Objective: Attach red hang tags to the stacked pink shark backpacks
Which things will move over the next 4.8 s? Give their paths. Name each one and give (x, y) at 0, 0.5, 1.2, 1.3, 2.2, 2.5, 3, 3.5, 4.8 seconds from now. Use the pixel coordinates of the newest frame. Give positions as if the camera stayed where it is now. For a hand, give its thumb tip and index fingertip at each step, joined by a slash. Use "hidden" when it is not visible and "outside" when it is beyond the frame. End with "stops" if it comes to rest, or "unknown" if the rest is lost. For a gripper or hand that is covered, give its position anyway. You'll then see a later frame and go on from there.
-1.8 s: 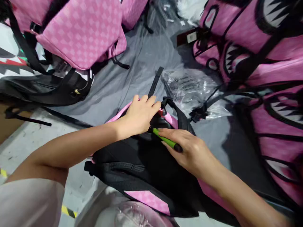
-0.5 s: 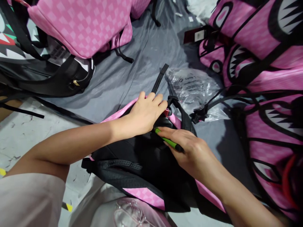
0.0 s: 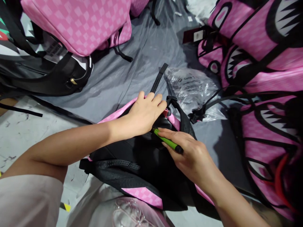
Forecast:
green marker pen: (168, 141) (171, 142) (173, 141) (171, 142) (157, 139) (158, 140) (158, 142) (151, 136) (154, 136)
pink shark backpack: (148, 163) (149, 162) (151, 162) (150, 162) (166, 174) (170, 175) (172, 173) (169, 171) (170, 171)
left hand: (153, 120)/(165, 104) (153, 118)/(164, 104) (153, 120)/(165, 104) (153, 120)/(166, 103) (135, 126)/(165, 93) (133, 120)/(163, 96) (130, 116)/(160, 91) (131, 115)/(158, 94) (132, 114)/(157, 94)
right hand: (166, 141)/(157, 135) (165, 143)/(162, 134) (167, 143)/(164, 134) (169, 142)/(164, 134) (154, 140)/(151, 131) (156, 142)/(153, 134) (155, 142)/(152, 135) (146, 136)/(147, 130) (149, 135)/(147, 128)

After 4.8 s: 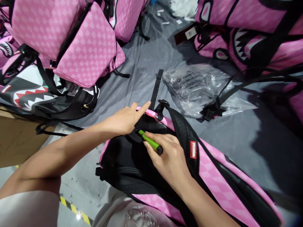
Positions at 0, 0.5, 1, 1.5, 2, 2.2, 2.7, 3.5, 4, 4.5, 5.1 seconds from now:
green marker pen: (150, 141) (148, 139) (147, 140) (147, 140) (147, 139) (146, 139) (149, 141) (148, 140) (150, 136) (208, 132) (266, 128)
pink shark backpack: (175, 177) (173, 174) (172, 175) (171, 175) (170, 175) (169, 175) (170, 175) (168, 172) (165, 173) (166, 170) (168, 172)
right hand: (145, 140)/(142, 135) (149, 143)/(139, 138) (150, 142)/(137, 139) (148, 142)/(138, 137) (148, 142)/(138, 136) (148, 142)/(138, 136) (148, 142)/(140, 136) (147, 142)/(139, 137) (148, 141)/(147, 135) (250, 114)/(246, 110) (226, 120)/(219, 120)

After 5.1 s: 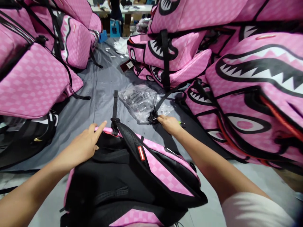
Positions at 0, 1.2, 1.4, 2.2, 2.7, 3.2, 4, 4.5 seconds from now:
green marker pen: (179, 122) (142, 141) (132, 146) (94, 150) hidden hidden (104, 149) (117, 143)
pink shark backpack: (133, 180) (128, 185) (127, 184) (126, 178) (123, 187) (121, 183) (120, 180) (120, 179)
left hand: (95, 144)/(105, 123) (91, 163)/(77, 143) (92, 161)/(77, 142) (86, 155)/(81, 141) (88, 161)/(86, 146) (86, 162)/(85, 157) (86, 162)/(84, 156) (84, 163)/(83, 157)
right hand: (162, 121)/(159, 122) (114, 152)/(111, 155) (111, 151)/(109, 154) (89, 154)/(85, 153) (88, 154)/(91, 153) (93, 153)/(98, 152) (98, 150)/(97, 148) (91, 155)/(93, 156)

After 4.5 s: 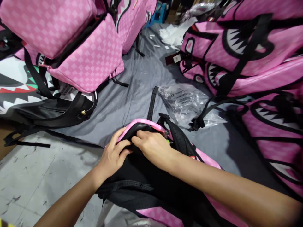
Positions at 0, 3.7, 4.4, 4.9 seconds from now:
pink shark backpack: hidden hidden (156, 121) (165, 148)
right hand: (135, 144)/(135, 145) (275, 166)/(265, 143) outside/(227, 168) unknown

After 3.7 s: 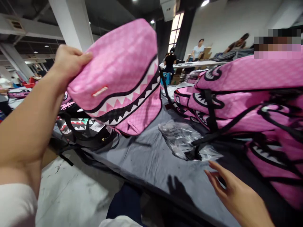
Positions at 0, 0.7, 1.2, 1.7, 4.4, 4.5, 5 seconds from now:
green marker pen: hidden hidden hidden hidden (194, 187) (208, 192) (201, 186)
pink shark backpack: (121, 79) (138, 139) (144, 155) (151, 173) hidden (152, 171) (149, 169)
right hand: (209, 173)/(209, 161) (230, 194)/(198, 185) unknown

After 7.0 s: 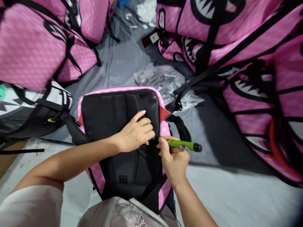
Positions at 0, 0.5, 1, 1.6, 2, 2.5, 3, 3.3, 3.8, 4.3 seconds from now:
green marker pen: (181, 144) (185, 149) (188, 216) (131, 186) (134, 171) (150, 147) (134, 145) (136, 146) (132, 148) (134, 150)
pink shark backpack: (125, 146) (127, 154) (129, 206) (129, 184) (129, 181) (119, 168) (120, 165) stops
left hand: (151, 140)/(149, 136) (147, 138)/(147, 124) (150, 176)/(130, 152) (118, 138)/(129, 98) (118, 136)/(132, 105) (120, 129)/(130, 101) (123, 128)/(122, 101) (124, 127)/(123, 104) (124, 127)/(122, 109) (125, 127)/(122, 111)
right hand: (161, 138)/(159, 141) (163, 145)/(164, 141) (149, 193)/(149, 161) (128, 169)/(119, 169) (130, 160)/(120, 158) (131, 143)/(134, 130) (129, 148)/(124, 140) (132, 147)/(126, 141) (132, 148)/(122, 146) (133, 149)/(118, 148)

